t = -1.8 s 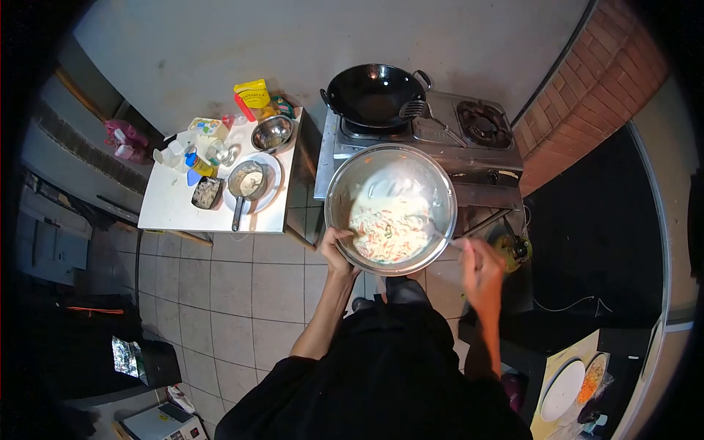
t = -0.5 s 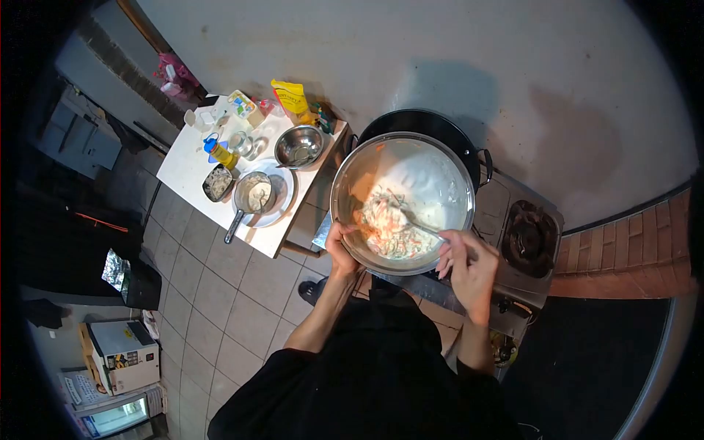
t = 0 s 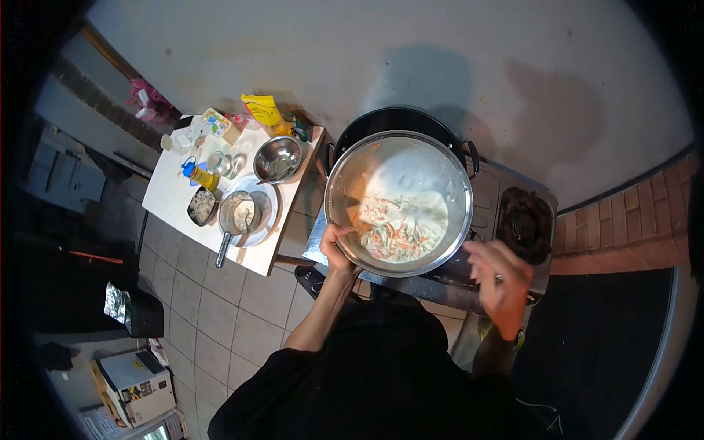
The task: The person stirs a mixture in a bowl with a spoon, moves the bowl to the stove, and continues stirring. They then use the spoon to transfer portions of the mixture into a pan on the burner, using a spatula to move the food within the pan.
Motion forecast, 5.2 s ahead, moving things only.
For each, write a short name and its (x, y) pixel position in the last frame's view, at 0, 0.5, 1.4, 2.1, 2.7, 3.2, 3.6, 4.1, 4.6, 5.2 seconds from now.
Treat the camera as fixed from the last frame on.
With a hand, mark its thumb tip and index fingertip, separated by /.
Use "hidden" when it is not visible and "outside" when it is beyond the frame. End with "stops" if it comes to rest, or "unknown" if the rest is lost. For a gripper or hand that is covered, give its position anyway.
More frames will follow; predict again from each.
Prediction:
large steel mixing bowl of batter: (399, 203) (404, 193) (387, 177) (382, 176) (381, 176) (357, 174) (336, 184) (346, 184) (349, 182) (342, 174)
metal spoon: (449, 243) (430, 224) (425, 224) (389, 217) (408, 224) (384, 221) (340, 214) (343, 198) (365, 192) (388, 177)
left hand: (332, 224)/(345, 221) (343, 205)/(356, 201) (327, 194)/(338, 172) (321, 192)/(336, 175) (318, 194)/(334, 176) (300, 203)/(318, 193) (291, 215)/(295, 209) (291, 216)/(302, 205) (294, 215)/(308, 207) (289, 201)/(305, 185)
right hand: (473, 256)/(471, 244) (460, 224)/(440, 228) (437, 238)/(437, 233) (406, 242)/(403, 228) (430, 249)/(425, 239) (412, 226)/(402, 229) (362, 203)/(349, 215) (373, 186)/(356, 194) (400, 182)/(382, 190) (433, 162)/(411, 174)

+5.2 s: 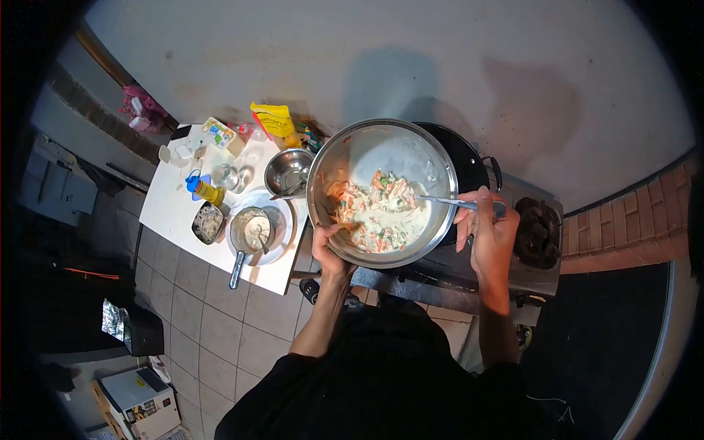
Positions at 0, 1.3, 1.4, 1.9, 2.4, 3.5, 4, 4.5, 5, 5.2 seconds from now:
large steel mixing bowl of batter: (382, 194) (397, 196) (396, 194) (390, 191) (390, 182) (408, 163) (425, 189) (429, 203) (420, 211) (422, 212)
metal spoon: (442, 200) (431, 226) (426, 226) (434, 217) (462, 195) (473, 167) (497, 186) (447, 208) (446, 242) (459, 231)
left hand: (328, 223)/(341, 204) (341, 219)/(353, 204) (337, 219)/(348, 202) (333, 218)/(344, 203) (336, 211)/(354, 200) (364, 182)/(376, 168) (376, 216)/(388, 191) (381, 229)/(393, 205) (368, 236)/(380, 212) (368, 236)/(381, 213)
right hand: (486, 187)/(462, 197) (468, 215)/(449, 225) (463, 216)/(445, 225) (476, 205)/(453, 215) (510, 179)/(486, 191) (508, 159)/(491, 165) (516, 202)/(512, 189) (469, 215)/(460, 203) (468, 248)/(460, 238) (492, 246)/(488, 233)

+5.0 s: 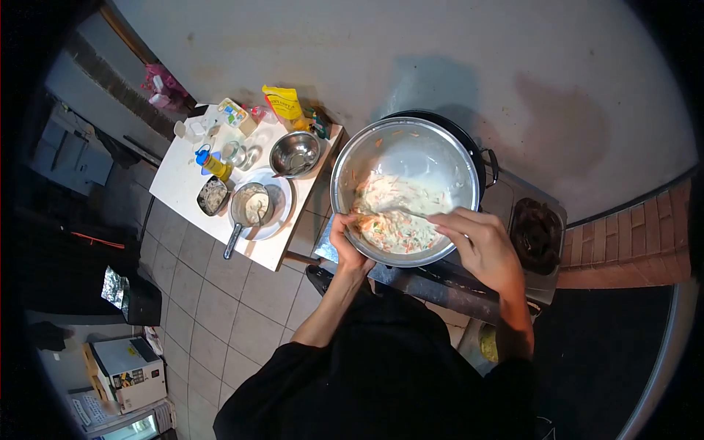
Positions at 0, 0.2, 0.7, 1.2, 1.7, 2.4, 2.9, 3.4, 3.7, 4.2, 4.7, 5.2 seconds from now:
large steel mixing bowl of batter: (405, 191) (407, 193) (404, 186) (400, 186) (405, 184) (394, 194) (358, 228) (305, 284) (305, 305) (323, 319) (340, 316) (348, 314)
metal spoon: (420, 217) (433, 205) (422, 228) (443, 214) (415, 221) (413, 231) (384, 268) (302, 342) (292, 371) (299, 361) (332, 380) (348, 381)
left hand: (350, 210)/(367, 190) (350, 210)/(367, 191) (350, 204)/(368, 190) (345, 207)/(367, 198) (352, 202)/(370, 190) (341, 213)/(358, 201) (306, 249)/(323, 240) (260, 295)/(279, 283) (263, 310)/(277, 309) (275, 320)/(293, 317) (288, 316)/(309, 313) (297, 313)/(320, 310)
right hand: (443, 226)/(435, 215) (468, 225)/(464, 211) (448, 239)/(445, 230) (461, 225)/(459, 214) (445, 233)/(439, 222) (438, 245)/(432, 234) (405, 261)/(401, 271) (314, 352)/(316, 343) (301, 380)/(306, 371) (319, 375)/(317, 365) (343, 381)/(342, 379) (360, 390)/(360, 380)

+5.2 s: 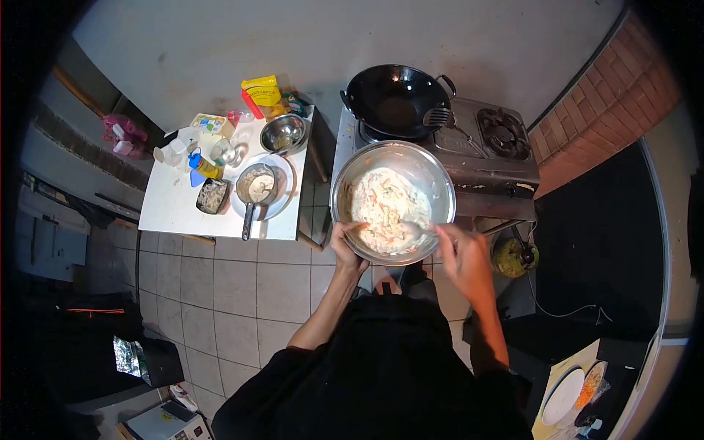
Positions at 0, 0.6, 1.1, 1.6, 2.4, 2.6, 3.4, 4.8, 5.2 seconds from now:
large steel mixing bowl of batter: (393, 202) (405, 186) (401, 188) (400, 196) (389, 194) (400, 194) (401, 205) (380, 178) (402, 147)
metal spoon: (428, 232) (433, 213) (416, 207) (404, 206) (404, 226) (405, 198) (440, 244) (426, 177) (416, 127)
left hand: (348, 221)/(366, 214) (357, 204)/(372, 197) (354, 205)/(370, 194) (355, 211)/(371, 201) (345, 215)/(361, 211) (354, 214)/(372, 207) (352, 226)/(369, 221) (334, 200)/(348, 196) (358, 163)/(368, 157)
right hand: (442, 231)/(436, 227) (449, 213)/(443, 212) (437, 217)/(432, 211) (424, 211)/(419, 205) (419, 231)/(415, 223) (420, 203)/(416, 196) (455, 248)/(452, 241) (436, 175)/(435, 171) (427, 133)/(422, 127)

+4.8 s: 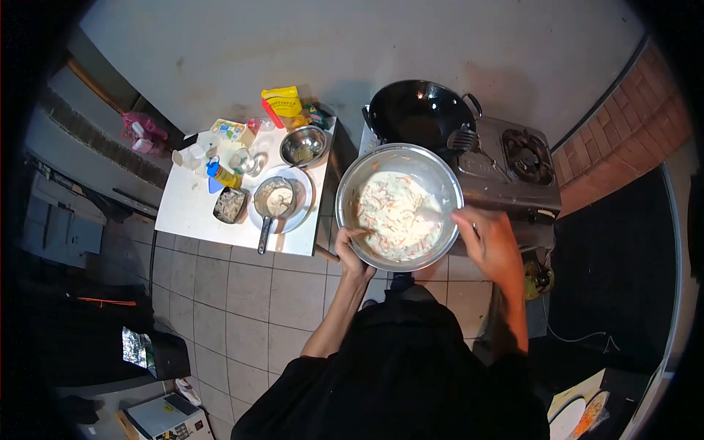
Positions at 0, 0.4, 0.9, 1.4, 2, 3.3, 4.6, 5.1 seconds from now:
large steel mixing bowl of batter: (399, 207) (424, 174) (448, 158) (445, 163) (435, 166) (418, 157) (463, 155) (436, 158)
metal spoon: (447, 217) (439, 159) (461, 152) (466, 149) (455, 144) (451, 157) (498, 160) (457, 136)
left hand: (352, 228)/(365, 223) (377, 189)/(388, 183) (408, 167)/(420, 160) (404, 174)/(415, 168) (390, 181)/(402, 176) (374, 173)/(384, 164) (424, 154)/(434, 151) (393, 166)/(404, 161)
right hand: (457, 216)/(456, 210) (451, 168)/(445, 160) (468, 160)/(466, 151) (477, 155)/(472, 150) (467, 153)/(463, 144) (465, 167)/(465, 158) (516, 173)/(513, 163) (475, 149)/(472, 140)

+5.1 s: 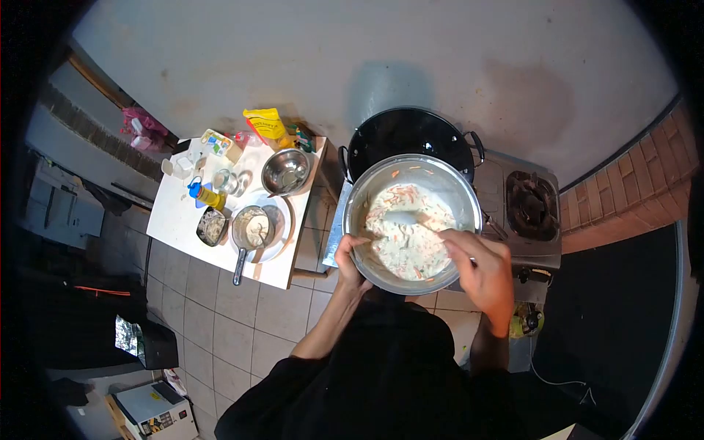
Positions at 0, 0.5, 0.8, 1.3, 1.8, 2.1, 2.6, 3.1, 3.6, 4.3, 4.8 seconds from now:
large steel mixing bowl of batter: (412, 224) (353, 226) (347, 227) (380, 233) (409, 228) (433, 234) (448, 230) (440, 223) (423, 216) (415, 215) (413, 214)
metal spoon: (428, 228) (398, 238) (383, 230) (385, 286) (422, 270) (483, 229) (488, 242) (485, 237) (481, 235) (457, 257) (432, 263)
left hand: (357, 234)/(375, 223) (298, 243)/(319, 234) (292, 243)/(314, 231) (320, 232)/(349, 220) (349, 222)/(375, 212) (375, 226)/(398, 216) (392, 231)/(411, 222) (384, 232)/(403, 224) (363, 222)/(382, 217) (353, 213)/(378, 207) (353, 208)/(379, 202)
right hand: (447, 248)/(447, 235) (417, 251)/(416, 242) (407, 243)/(406, 234) (405, 297)/(404, 293) (449, 289)/(448, 277) (497, 247)/(496, 235) (514, 261)/(512, 251) (512, 245)/(509, 240) (511, 256)/(505, 246) (485, 272)/(483, 268) (463, 268)/(452, 271)

